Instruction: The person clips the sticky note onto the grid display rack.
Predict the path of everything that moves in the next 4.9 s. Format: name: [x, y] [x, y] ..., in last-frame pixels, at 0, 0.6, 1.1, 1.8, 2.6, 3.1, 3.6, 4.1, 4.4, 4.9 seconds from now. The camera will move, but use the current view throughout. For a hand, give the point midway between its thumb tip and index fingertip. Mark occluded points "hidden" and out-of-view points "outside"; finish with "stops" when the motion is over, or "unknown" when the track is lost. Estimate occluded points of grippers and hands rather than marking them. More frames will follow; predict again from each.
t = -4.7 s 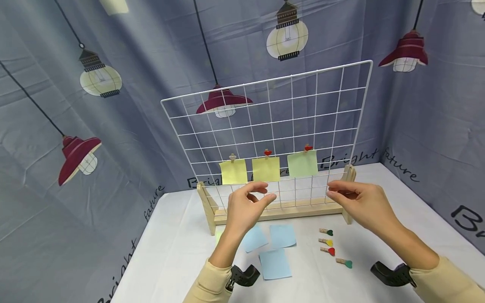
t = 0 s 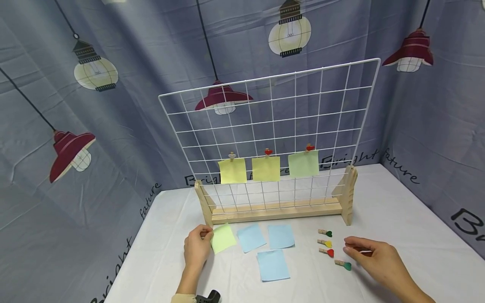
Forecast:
light green sticky note: [223, 238] [221, 229] [228, 222] stops
wooden clip with teal heart: [343, 264] [343, 264] [343, 264] [343, 264] [342, 264] [342, 263] [341, 255] [328, 240] [316, 231] [300, 222]
left hand: [218, 232] [217, 219] [222, 213] [225, 213] [226, 214] [226, 214] [226, 213] [228, 212] [227, 212] [224, 212]
right hand: [351, 244] [352, 244] [352, 247] [349, 252] [349, 261] [349, 264] [352, 259] [334, 239] [323, 231] [307, 220]

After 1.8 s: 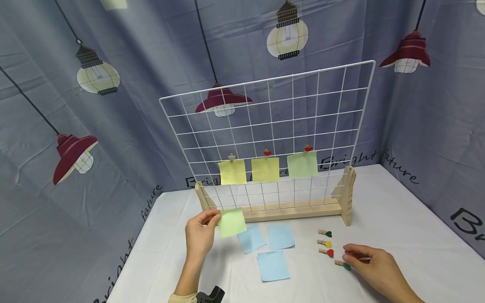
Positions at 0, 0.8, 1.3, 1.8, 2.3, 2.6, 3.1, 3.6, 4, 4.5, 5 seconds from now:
light green sticky note: [232, 223] [232, 224] [232, 224] [232, 222] [232, 223] [230, 223] [230, 223] [229, 220] [228, 217] [225, 213] [228, 211]
wooden clip with teal heart: [343, 264] [342, 264] [342, 263] [341, 255] [327, 239] [315, 231] [299, 222] [282, 218] [267, 213] [251, 207] [239, 202]
left hand: [226, 214] [226, 215] [226, 215] [226, 214] [228, 213] [227, 212] [224, 213] [223, 212] [223, 210] [220, 206] [221, 204]
right hand: [349, 252] [349, 261] [349, 264] [351, 259] [333, 239] [323, 231] [307, 220] [290, 217] [274, 212] [258, 207] [245, 201]

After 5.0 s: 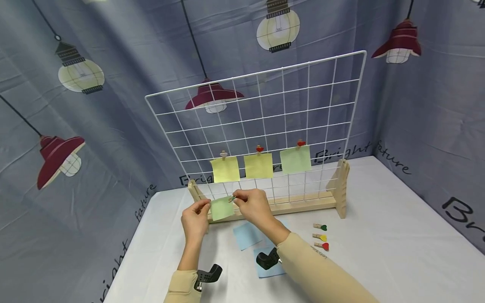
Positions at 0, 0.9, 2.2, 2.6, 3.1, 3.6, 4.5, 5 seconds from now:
wooden clip with teal heart: [233, 199] [226, 192] [223, 191] stops
left hand: [216, 202] [215, 199] [216, 197] [216, 198] [222, 199] [229, 204] [245, 214] [248, 216]
right hand: [239, 199] [232, 192] [227, 192] [229, 193] [232, 197] [238, 202] [268, 214] [294, 213]

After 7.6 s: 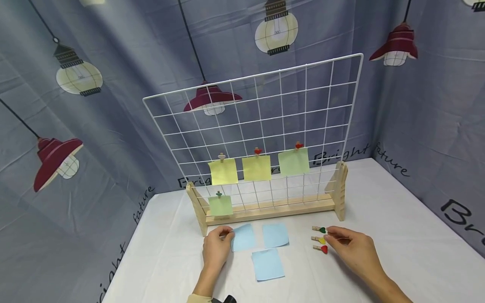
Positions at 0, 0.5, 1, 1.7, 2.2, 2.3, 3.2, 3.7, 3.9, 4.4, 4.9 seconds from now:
light blue sticky note: [243, 237] [239, 234] [240, 230] [241, 228] [241, 230] [241, 231] [242, 229] [246, 227] [248, 227] [248, 222] [247, 214]
wooden clip with dark green heart: [319, 229] [319, 229] [319, 229] [319, 229] [318, 229] [318, 229] [315, 222] [308, 212] [302, 208] [285, 206] [270, 203]
left hand: [239, 233] [235, 227] [237, 222] [237, 220] [238, 222] [238, 222] [238, 220] [243, 218] [244, 218] [246, 213] [243, 208]
right hand: [332, 233] [333, 234] [331, 228] [329, 229] [327, 231] [328, 231] [325, 223] [317, 211] [311, 208] [293, 201] [279, 201]

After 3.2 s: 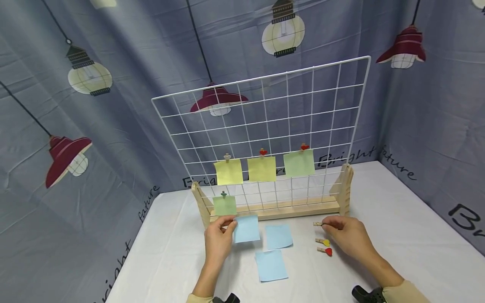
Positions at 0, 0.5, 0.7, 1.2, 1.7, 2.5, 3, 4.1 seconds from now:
light blue sticky note: [246, 229] [251, 227] [253, 227] [253, 222] [252, 214] [253, 207] stops
wooden clip with dark green heart: [320, 224] [312, 213] [307, 210] [289, 207] [274, 204] [260, 196] [257, 193] [254, 192]
left hand: [242, 220] [247, 218] [248, 218] [250, 213] [248, 208] [248, 200] stops
right hand: [329, 225] [321, 213] [316, 209] [298, 203] [284, 202] [266, 194] [264, 191] [259, 192]

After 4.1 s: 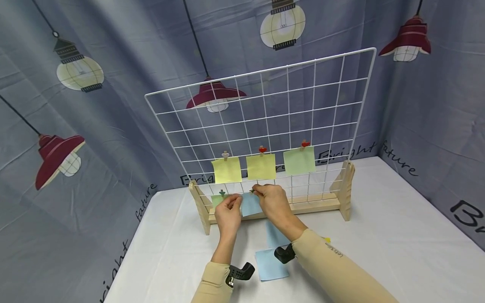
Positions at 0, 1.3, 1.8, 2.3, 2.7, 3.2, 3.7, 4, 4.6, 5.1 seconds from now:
left hand: [247, 197] [247, 198] [248, 200] [257, 209] [257, 214] [257, 220] [258, 223] [262, 230] [267, 242] [270, 255]
right hand: [258, 190] [261, 190] [269, 194] [282, 205] [294, 210] [312, 217] [327, 218] [328, 223] [335, 228] [337, 226]

